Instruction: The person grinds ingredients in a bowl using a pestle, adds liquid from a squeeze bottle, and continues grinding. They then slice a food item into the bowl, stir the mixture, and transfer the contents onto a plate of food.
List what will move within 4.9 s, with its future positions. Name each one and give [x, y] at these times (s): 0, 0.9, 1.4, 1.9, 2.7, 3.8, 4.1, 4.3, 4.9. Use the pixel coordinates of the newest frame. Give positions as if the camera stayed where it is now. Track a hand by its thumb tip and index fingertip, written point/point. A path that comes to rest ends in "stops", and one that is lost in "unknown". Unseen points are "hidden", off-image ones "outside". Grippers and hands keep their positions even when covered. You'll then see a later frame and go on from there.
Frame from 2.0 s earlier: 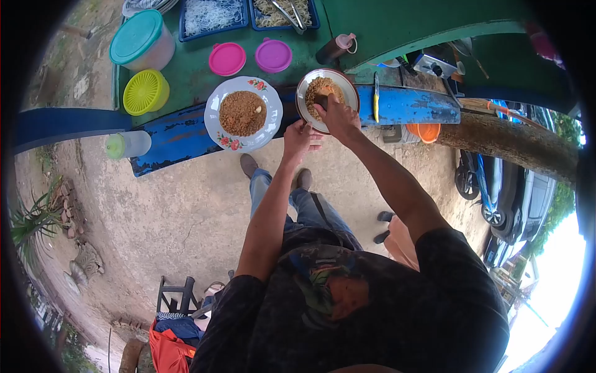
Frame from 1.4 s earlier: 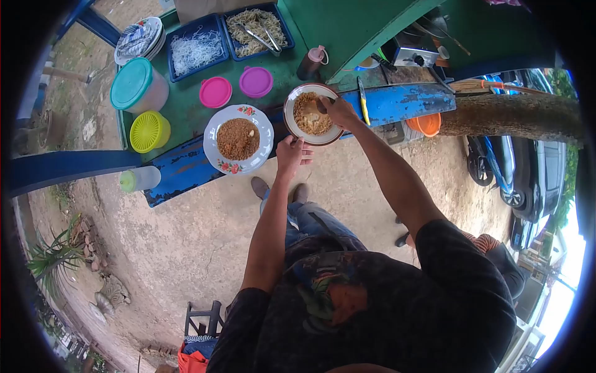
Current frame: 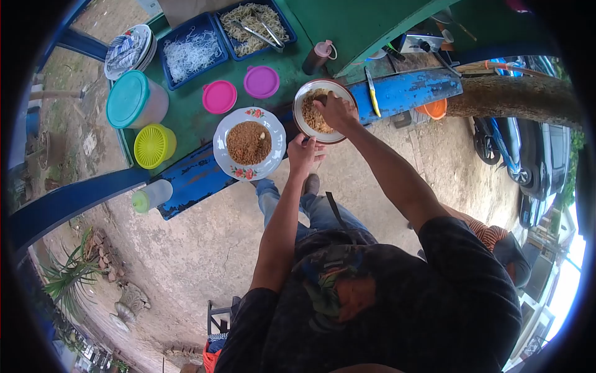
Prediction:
dark brown pestle: [320, 100] [324, 112] [327, 112] [319, 111] [315, 110] [328, 124] [324, 116] stops
right hand: [318, 111]/[333, 106] [320, 112]/[334, 108] [322, 114]/[336, 112] [316, 115]/[330, 110] [310, 113]/[327, 108] [325, 131]/[339, 122] [321, 124]/[334, 116] [320, 112]/[333, 108] [318, 111]/[333, 106]

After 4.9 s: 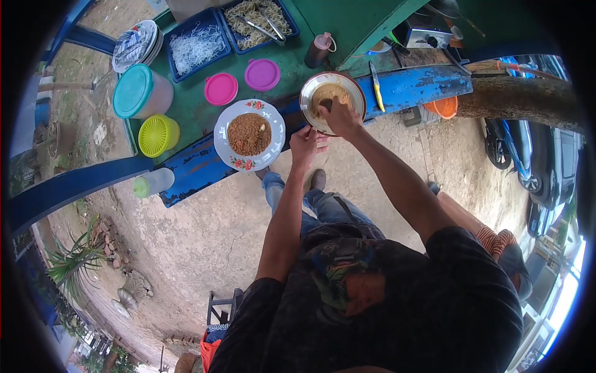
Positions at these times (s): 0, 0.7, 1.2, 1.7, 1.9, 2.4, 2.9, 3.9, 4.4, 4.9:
left hand: [316, 125]/[322, 125] [314, 126]/[320, 127] [313, 128]/[319, 128] [321, 131]/[323, 125] [320, 130]/[323, 124] [319, 131]/[324, 127] [313, 129]/[320, 124] [309, 126]/[315, 119] [315, 127]/[319, 119] [294, 147]/[298, 142]
right hand: [318, 103]/[334, 99] [317, 102]/[333, 99] [321, 108]/[335, 107] [321, 116]/[335, 114] [322, 105]/[336, 101] [319, 108]/[335, 103] [323, 107]/[337, 102] [318, 106]/[335, 99] [321, 112]/[335, 106] [317, 123]/[331, 120]

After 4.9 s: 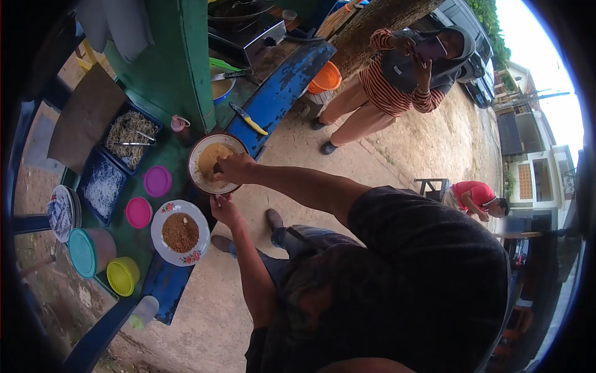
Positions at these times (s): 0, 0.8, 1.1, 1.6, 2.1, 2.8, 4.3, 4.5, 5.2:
left hand: [218, 217]/[219, 210] [218, 192]/[219, 185] [216, 193]/[219, 187] [217, 194]/[220, 189] [213, 190]/[213, 187] [217, 191]/[216, 189] [212, 190]/[210, 183] stops
right hand: [217, 188]/[227, 176] [211, 169]/[221, 157] [211, 177]/[219, 161] [216, 152]/[234, 161] [215, 170]/[226, 155] [210, 172]/[219, 155] [203, 176]/[214, 159] stops

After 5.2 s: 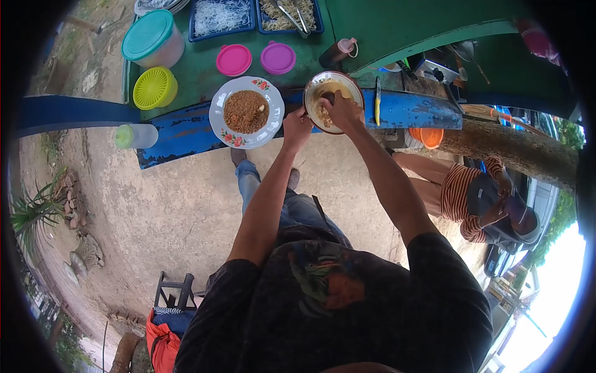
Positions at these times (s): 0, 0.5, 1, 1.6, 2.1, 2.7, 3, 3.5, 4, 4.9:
dark brown pestle: [328, 97] [336, 98] [333, 113] [331, 102] [325, 111] [327, 97] [321, 106] [318, 102] [318, 106] [319, 98]
right hand: [322, 100]/[337, 99] [330, 100]/[345, 97] [328, 116]/[342, 111] [326, 105]/[339, 104] [322, 106]/[335, 104] [322, 99]/[336, 95] [319, 108]/[333, 101] [312, 100]/[327, 97] [312, 101]/[328, 95] [318, 111]/[333, 106]

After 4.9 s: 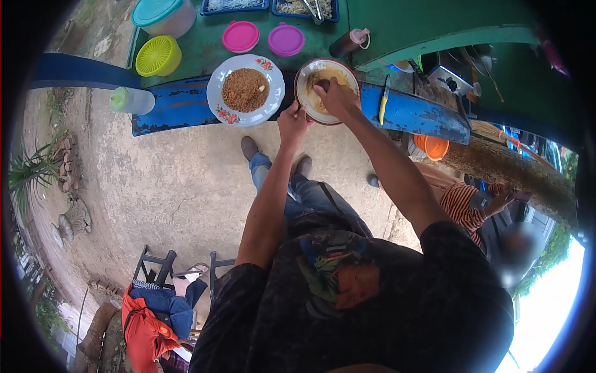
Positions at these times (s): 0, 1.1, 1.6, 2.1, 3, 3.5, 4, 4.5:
right hand: [319, 98]/[336, 96] [317, 79]/[333, 84] [313, 84]/[328, 83] [313, 96]/[329, 87] [328, 83]/[336, 94] [318, 91]/[334, 89] [319, 95]/[335, 87] [320, 85]/[338, 84]

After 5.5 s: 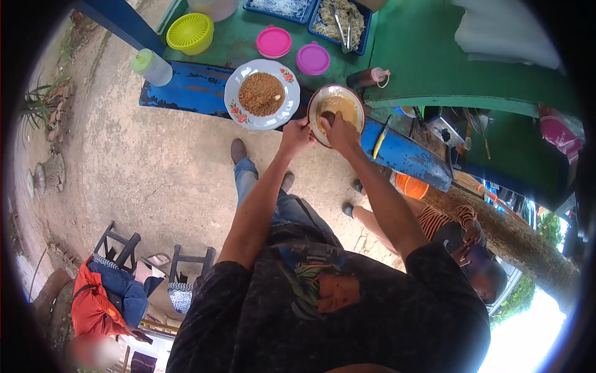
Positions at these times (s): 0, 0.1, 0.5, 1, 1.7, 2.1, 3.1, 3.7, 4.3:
dark brown pestle: [328, 117] [333, 108] [335, 116] [331, 120] [343, 120] [337, 106] [344, 115] [342, 111] [350, 122]
left hand: [310, 123]/[316, 117] [312, 124]/[318, 120] [313, 127]/[318, 123] [312, 123]/[318, 117] [312, 122]/[317, 118] [312, 124]/[317, 119] [313, 124]/[318, 122] [185, 100]/[157, 111] [173, 66]/[150, 58]
right hand: [324, 116]/[340, 111] [326, 108]/[343, 108] [334, 115]/[348, 119] [325, 121]/[341, 120] [341, 113]/[352, 116] [328, 110]/[345, 111] [338, 118]/[354, 114] [336, 115]/[351, 116] [356, 117]/[350, 129]

